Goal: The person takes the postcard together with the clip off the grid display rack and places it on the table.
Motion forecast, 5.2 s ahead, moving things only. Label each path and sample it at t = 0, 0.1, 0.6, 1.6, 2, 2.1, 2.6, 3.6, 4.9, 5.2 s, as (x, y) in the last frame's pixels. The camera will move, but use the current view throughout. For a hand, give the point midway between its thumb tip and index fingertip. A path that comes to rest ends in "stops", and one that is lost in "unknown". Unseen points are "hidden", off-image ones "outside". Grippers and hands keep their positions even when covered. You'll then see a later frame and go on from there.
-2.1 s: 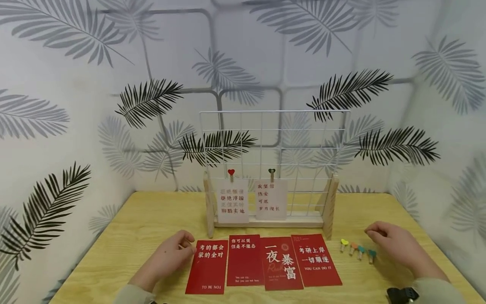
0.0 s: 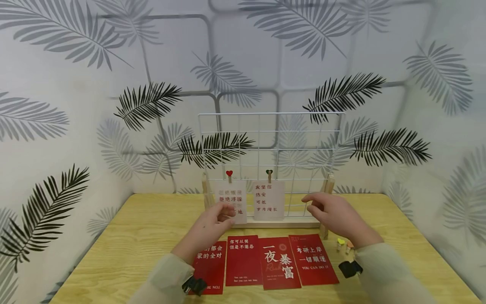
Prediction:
white postcard with thin red writing: (269, 201) (269, 201) (269, 201) (269, 201) (269, 200) (269, 200) (269, 205) (269, 208) (260, 210) (257, 210)
wooden clip with dark green heart: (269, 175) (269, 175) (269, 175) (269, 175) (269, 175) (269, 175) (269, 176) (271, 174) (289, 176) (292, 176)
left hand: (239, 209) (240, 208) (248, 205) (256, 199) (258, 199) (258, 200) (256, 198) (255, 200) (247, 203) (245, 204)
right hand: (301, 201) (299, 199) (289, 190) (269, 174) (269, 175) (269, 175) (270, 174) (270, 172) (287, 174) (290, 175)

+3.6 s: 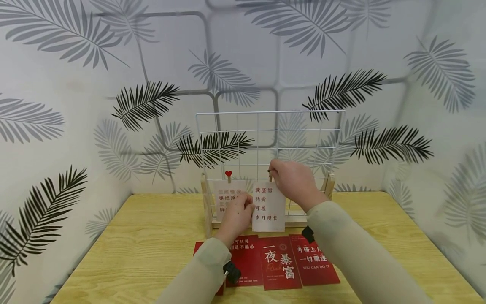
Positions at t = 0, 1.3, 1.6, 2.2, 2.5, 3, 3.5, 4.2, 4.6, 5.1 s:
white postcard with thin red writing: (269, 208) (260, 211) (258, 211) (246, 218) (239, 220) (221, 223) (202, 235) (183, 244) (174, 251) (172, 258)
wooden clip with dark green heart: (270, 174) (289, 175) (292, 176) (303, 183) (309, 186) (317, 194) (333, 207) (349, 226) (351, 234) (354, 239)
left hand: (255, 199) (247, 203) (245, 203) (233, 208) (227, 210) (211, 213) (196, 221) (176, 231) (170, 236) (167, 233)
right hand: (270, 172) (287, 174) (290, 175) (300, 182) (305, 185) (313, 192) (326, 203) (341, 220) (344, 226) (348, 227)

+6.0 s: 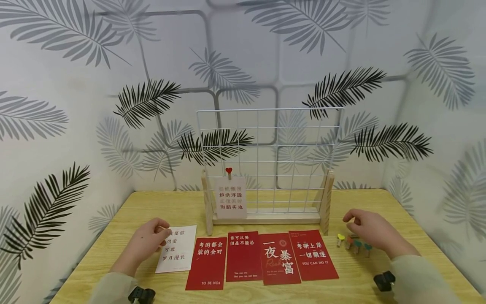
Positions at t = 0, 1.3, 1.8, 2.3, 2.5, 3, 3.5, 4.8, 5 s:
left hand: (178, 222) (201, 210) (211, 205) (220, 199) (222, 198) (223, 199) (223, 197) (224, 204) (223, 204)
right hand: (338, 218) (317, 210) (300, 205) (279, 200) (269, 197) (247, 184) (236, 173) (231, 171) (231, 171)

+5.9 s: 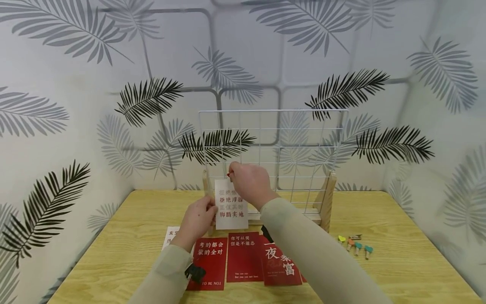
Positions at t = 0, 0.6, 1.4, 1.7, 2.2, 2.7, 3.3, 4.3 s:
white postcard with bold red and gray writing: (231, 204) (228, 205) (206, 215) (188, 221) (158, 231) (146, 239) (142, 244) hidden
wooden clip with red heart: (229, 176) (233, 176) (257, 194) (285, 205) (328, 216) (355, 224) (365, 235) hidden
left hand: (221, 203) (218, 203) (197, 212) (180, 217) (152, 224) (141, 231) (138, 235) unknown
right hand: (233, 173) (236, 171) (258, 189) (284, 199) (322, 207) (348, 215) (355, 226) unknown

